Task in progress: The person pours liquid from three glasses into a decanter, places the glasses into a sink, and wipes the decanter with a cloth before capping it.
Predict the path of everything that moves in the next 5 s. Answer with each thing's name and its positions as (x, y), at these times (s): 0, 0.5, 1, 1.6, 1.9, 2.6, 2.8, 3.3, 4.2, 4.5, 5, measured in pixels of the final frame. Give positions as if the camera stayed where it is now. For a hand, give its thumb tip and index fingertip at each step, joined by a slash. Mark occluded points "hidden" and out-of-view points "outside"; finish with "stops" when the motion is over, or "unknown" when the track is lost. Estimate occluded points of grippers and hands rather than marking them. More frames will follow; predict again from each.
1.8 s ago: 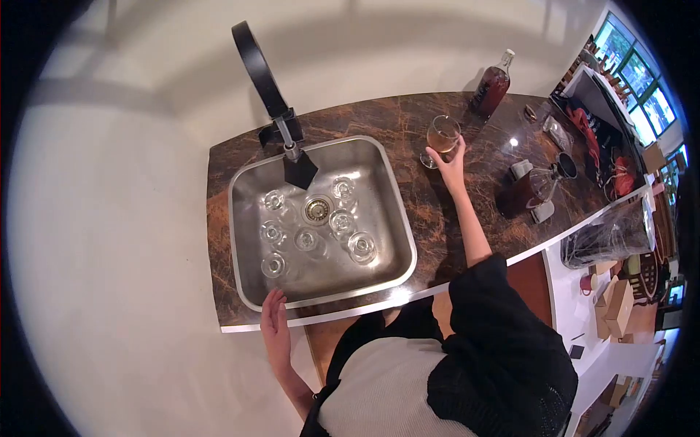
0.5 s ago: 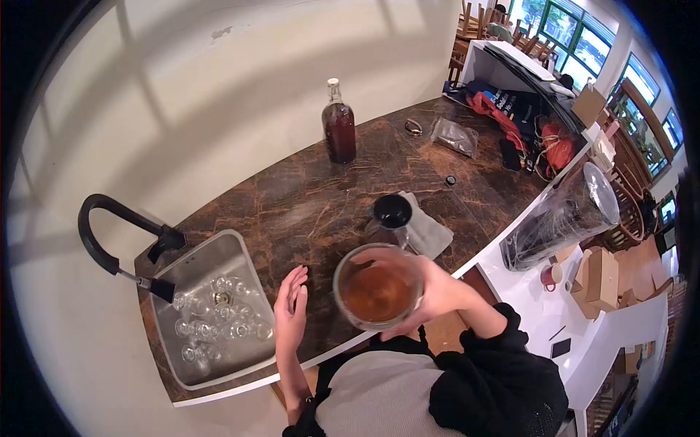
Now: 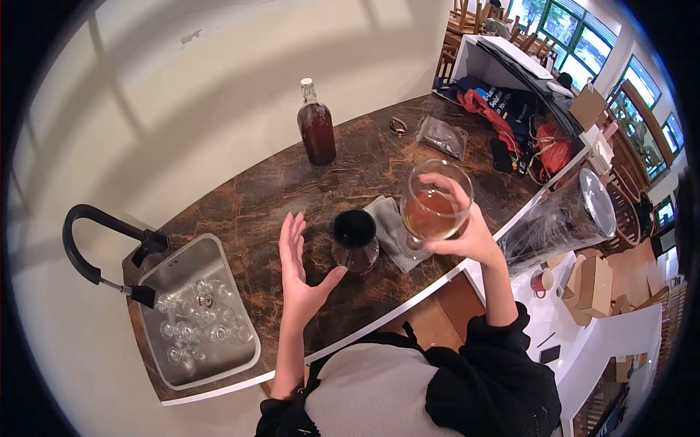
stemmed tulip glass: (433, 208) (387, 179) (378, 184) (378, 193) (379, 192) (377, 193) (377, 194) (377, 192) stops
left hand: (342, 266)/(291, 214) (360, 259)/(320, 211) (363, 253)/(331, 213) (363, 252)/(336, 214) stops
right hand: (424, 253)/(424, 178) (389, 217)/(383, 151) (388, 221)/(375, 155) (400, 214)/(370, 159) (401, 209)/(368, 156) (409, 206)/(365, 158) (410, 206)/(363, 158) (411, 204)/(361, 155) (411, 199)/(357, 153) (410, 194)/(356, 153) (406, 190)/(356, 153)

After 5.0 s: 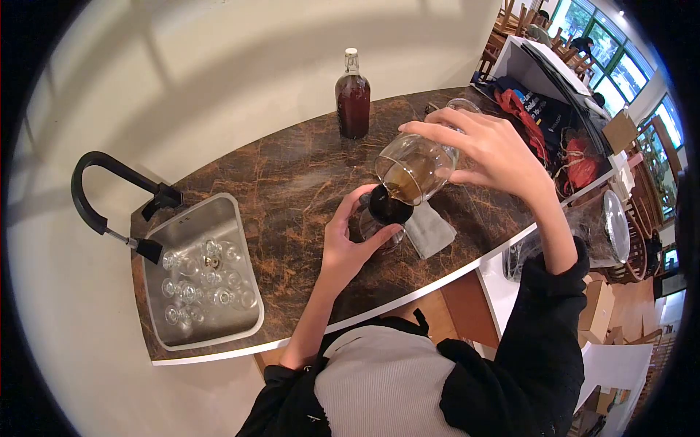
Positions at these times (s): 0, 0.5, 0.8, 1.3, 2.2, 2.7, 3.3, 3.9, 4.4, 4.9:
stemmed tulip glass: (420, 165) (418, 164) (417, 162) (417, 160) (411, 168) (409, 170) (414, 162) (462, 176) (502, 299) (225, 281)
left hand: (399, 229)/(376, 188) (396, 230)/(375, 187) (397, 228)/(374, 187) (398, 228)/(375, 187) (398, 231)/(369, 185) (402, 234)/(368, 181) (387, 247)/(357, 193) (348, 266)/(316, 224) (320, 287)/(294, 252) (222, 322)/(210, 305)
right hand: (449, 172)/(409, 124) (450, 172)/(407, 126) (448, 164)/(404, 127) (445, 157)/(395, 136) (437, 144)/(385, 165) (435, 152)/(387, 160) (443, 152)/(397, 150) (461, 200)/(462, 142) (500, 349)/(498, 246) (229, 310)/(226, 260)

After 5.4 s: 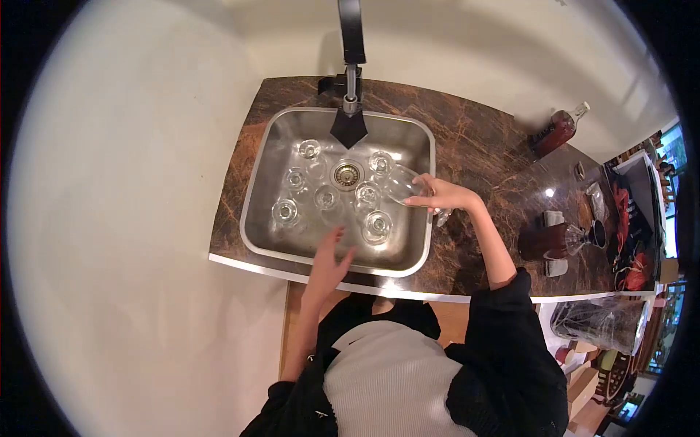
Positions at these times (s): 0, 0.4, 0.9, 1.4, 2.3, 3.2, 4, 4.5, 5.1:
stemmed tulip glass: (407, 188) (406, 194) (397, 223) (384, 232) (378, 232) (387, 232) stops
stemmed tulip glass: (377, 226) (381, 223) (354, 233) (339, 230) (340, 225) stops
gray cloth: (556, 246) (556, 246) (556, 246) (556, 246) (556, 246) (556, 246) (563, 244) (569, 244) (571, 242)
left hand: (353, 250)/(341, 227) (387, 235)/(383, 209) (362, 242)/(355, 215) (345, 237)/(336, 210) (349, 232)/(341, 209) (386, 253)/(376, 239) (600, 255)/(601, 203) (598, 251)/(599, 202) (598, 249)/(598, 200)
right hand: (406, 205)/(418, 183) (398, 209)/(427, 194) (386, 235)/(403, 223) (373, 245)/(388, 234) (363, 230)/(386, 232) (471, 274)/(460, 278) (579, 265)/(579, 263) (580, 263)/(579, 260) (557, 253)/(570, 237)

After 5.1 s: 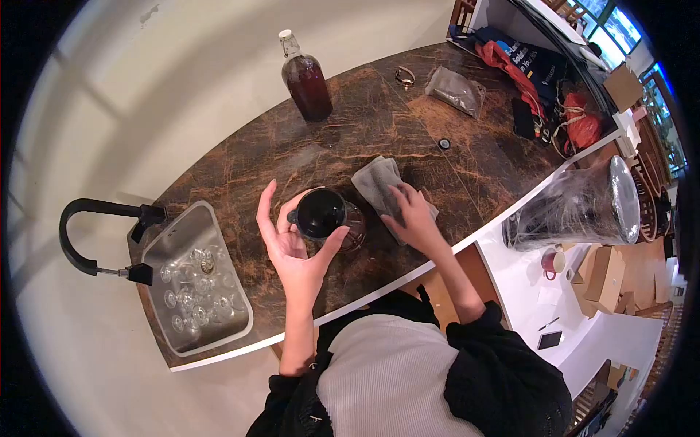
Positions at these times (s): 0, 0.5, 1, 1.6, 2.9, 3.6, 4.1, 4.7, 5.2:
glass decanter bottle: (341, 225) (340, 225) (340, 225) (342, 226) (342, 229) (342, 231) (340, 231) (302, 232) (261, 221)
black funnel: (320, 213) (307, 211) (305, 212) (312, 213) (323, 216) (323, 217) (320, 218) (270, 225) (215, 212)
gray cloth: (390, 196) (391, 193) (391, 192) (391, 192) (390, 192) (369, 196) (379, 217) (353, 160) (339, 223)
left hand: (346, 230)/(271, 182) (330, 225)/(260, 187) (330, 228)/(258, 186) (340, 227)/(258, 187) (366, 248)/(288, 192) (361, 240)/(329, 218) (363, 242)/(325, 216) (333, 240)/(291, 220) (292, 224)/(241, 205)

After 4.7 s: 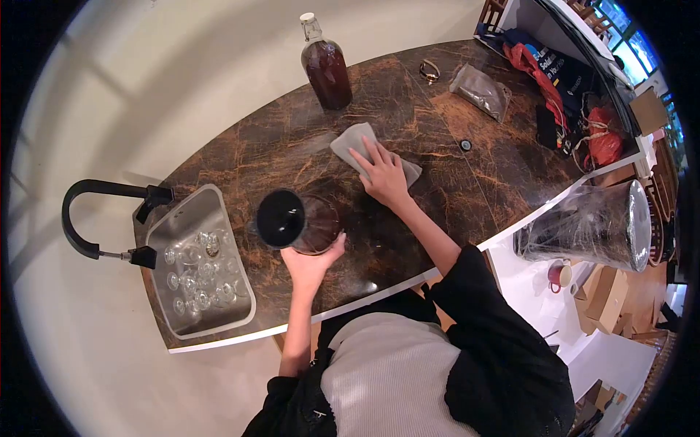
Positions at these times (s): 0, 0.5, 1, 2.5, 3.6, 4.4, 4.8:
glass decanter bottle: (312, 224) (271, 210) (261, 213) (234, 207) (279, 177) (352, 139) (353, 142)
black funnel: (280, 219) (223, 202) (213, 204) (184, 201) (239, 156) (342, 100) (351, 73)
gray cloth: (372, 156) (353, 223) (394, 168) (304, 264) (414, 187) (448, 192) (435, 192)
left hand: (345, 239)/(302, 215) (303, 220)/(250, 197) (294, 221)/(242, 201) (270, 213)/(212, 197) (311, 187)/(250, 168) (380, 149)/(336, 123) (381, 154)/(336, 123)
right hand: (364, 175)/(353, 149) (354, 248)/(334, 230) (390, 187)/(377, 162) (312, 290)/(289, 281) (412, 212)/(397, 188) (416, 198)/(430, 169) (350, 130)/(354, 74)

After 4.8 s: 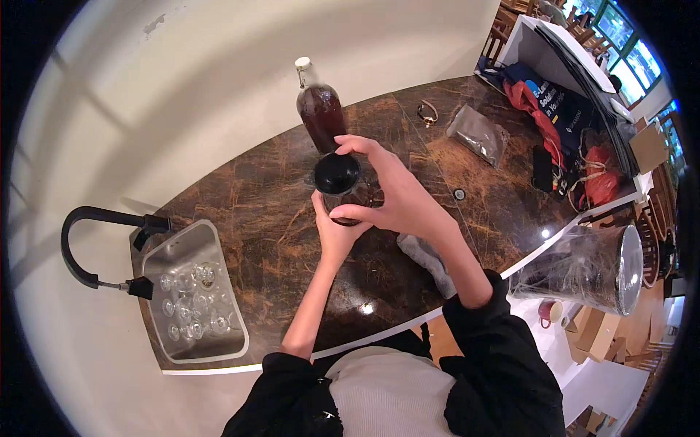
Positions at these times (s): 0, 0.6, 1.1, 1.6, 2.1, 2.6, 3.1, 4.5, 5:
glass decanter bottle: (345, 201) (347, 200) (345, 199) (344, 199) (346, 198) (346, 197) (346, 199) (334, 212) (334, 212)
black funnel: (337, 174) (334, 155) (299, 176) (294, 193) (367, 130) (361, 139) (353, 147) stops
small black bottle cap: (459, 194) (459, 194) (459, 194) (459, 194) (459, 194) (459, 194) (460, 195) (361, 242) (371, 210)
left hand: (373, 214)/(329, 181) (371, 212)/(327, 180) (370, 213)/(325, 180) (371, 215)/(325, 180) (370, 216)/(326, 180) (371, 215)/(326, 180) (371, 215)/(329, 181) (348, 276)/(329, 241) (346, 277)/(333, 247)
right hand: (338, 208)/(345, 149) (332, 184)/(338, 126) (330, 193)/(316, 125) (341, 196)/(335, 128) (383, 119)/(395, 100) (347, 139)/(372, 124) (449, 195)/(465, 180) (366, 258)/(363, 222) (376, 228)/(377, 197)

